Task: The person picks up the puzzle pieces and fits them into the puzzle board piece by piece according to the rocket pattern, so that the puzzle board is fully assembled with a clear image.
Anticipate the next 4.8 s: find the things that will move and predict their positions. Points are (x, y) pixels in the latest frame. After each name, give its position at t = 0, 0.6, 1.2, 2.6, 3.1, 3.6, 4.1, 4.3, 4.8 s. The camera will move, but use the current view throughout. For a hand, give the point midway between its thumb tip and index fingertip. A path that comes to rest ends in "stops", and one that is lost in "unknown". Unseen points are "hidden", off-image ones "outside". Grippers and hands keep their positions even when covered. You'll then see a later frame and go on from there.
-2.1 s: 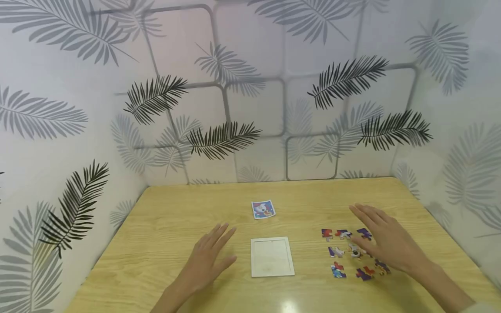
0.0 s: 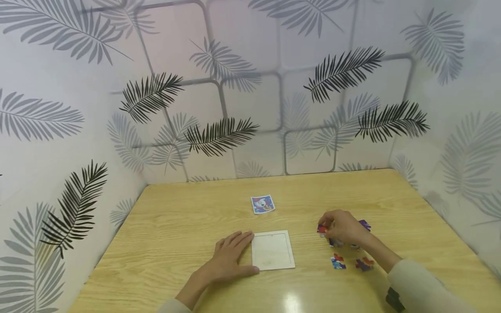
red and purple corner puzzle piece: (322, 230) (313, 225) (297, 225) (260, 240) stops
right hand: (317, 225) (309, 221) (294, 222) (262, 234) (259, 236) (259, 235) (268, 230) (276, 226) (294, 220)

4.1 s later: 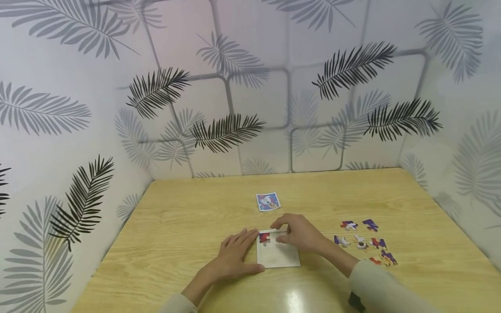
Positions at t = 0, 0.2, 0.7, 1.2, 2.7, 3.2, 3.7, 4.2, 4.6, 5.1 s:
red, white and purple edge puzzle piece: (349, 225) (349, 225) (349, 225) hidden (337, 219) (320, 221) (305, 225) (290, 229) (281, 232) (276, 235)
right hand: (273, 228) (281, 224) (300, 219) (323, 216) (330, 216) (315, 219) (301, 221) (289, 226) (280, 228) (276, 231)

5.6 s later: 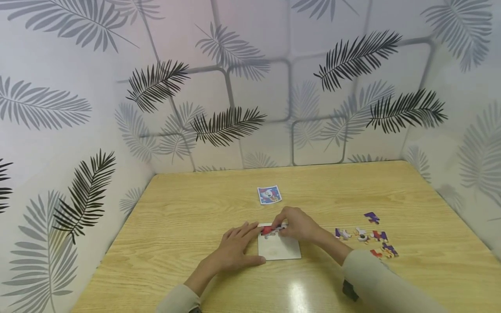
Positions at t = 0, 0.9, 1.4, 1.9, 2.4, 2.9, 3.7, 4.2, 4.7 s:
right hand: (276, 225) (277, 226) (280, 221) (295, 219) (309, 218) (327, 215) (354, 210) (364, 210) (362, 211)

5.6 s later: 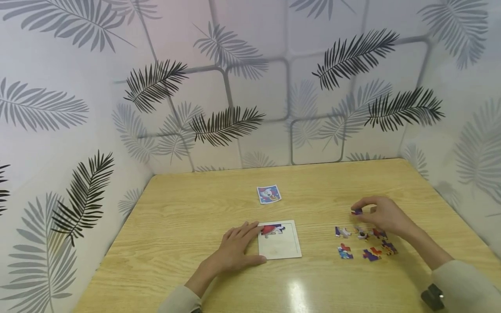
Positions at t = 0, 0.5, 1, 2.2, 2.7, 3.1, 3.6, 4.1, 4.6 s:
dark purple corner puzzle piece: (357, 211) (346, 210) (323, 215) (290, 226) stops
right hand: (346, 209) (337, 210) (317, 215) (288, 225) (285, 227) (284, 228) (284, 227) (289, 224) (303, 219)

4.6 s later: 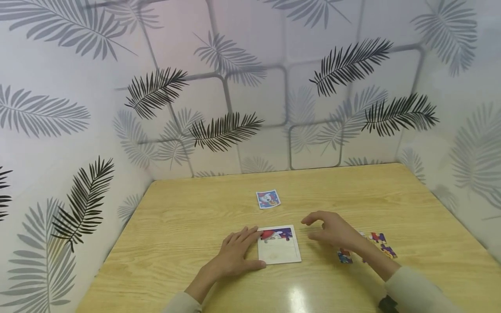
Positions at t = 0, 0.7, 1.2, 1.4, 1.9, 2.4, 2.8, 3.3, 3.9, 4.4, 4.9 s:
white puzzle piece with blue-purple edge: (342, 235) (342, 235) (341, 235) (342, 235) (338, 236) (329, 233) (316, 233) (299, 232) (286, 236) (275, 242) (268, 244)
right hand: (303, 223) (328, 225) (334, 229) (334, 230) (332, 231) (323, 228) (312, 227) (295, 227) (284, 230) (274, 235) (267, 237)

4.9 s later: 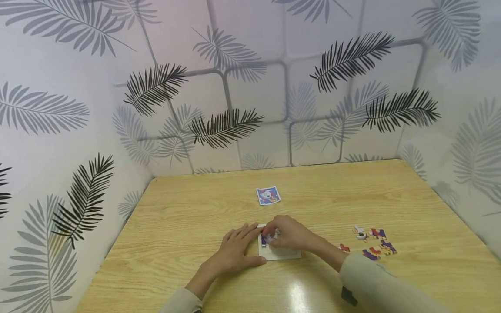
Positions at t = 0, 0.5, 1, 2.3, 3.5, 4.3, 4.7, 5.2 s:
right hand: (267, 234) (267, 234) (267, 236) (291, 226) (330, 224) (351, 224) stops

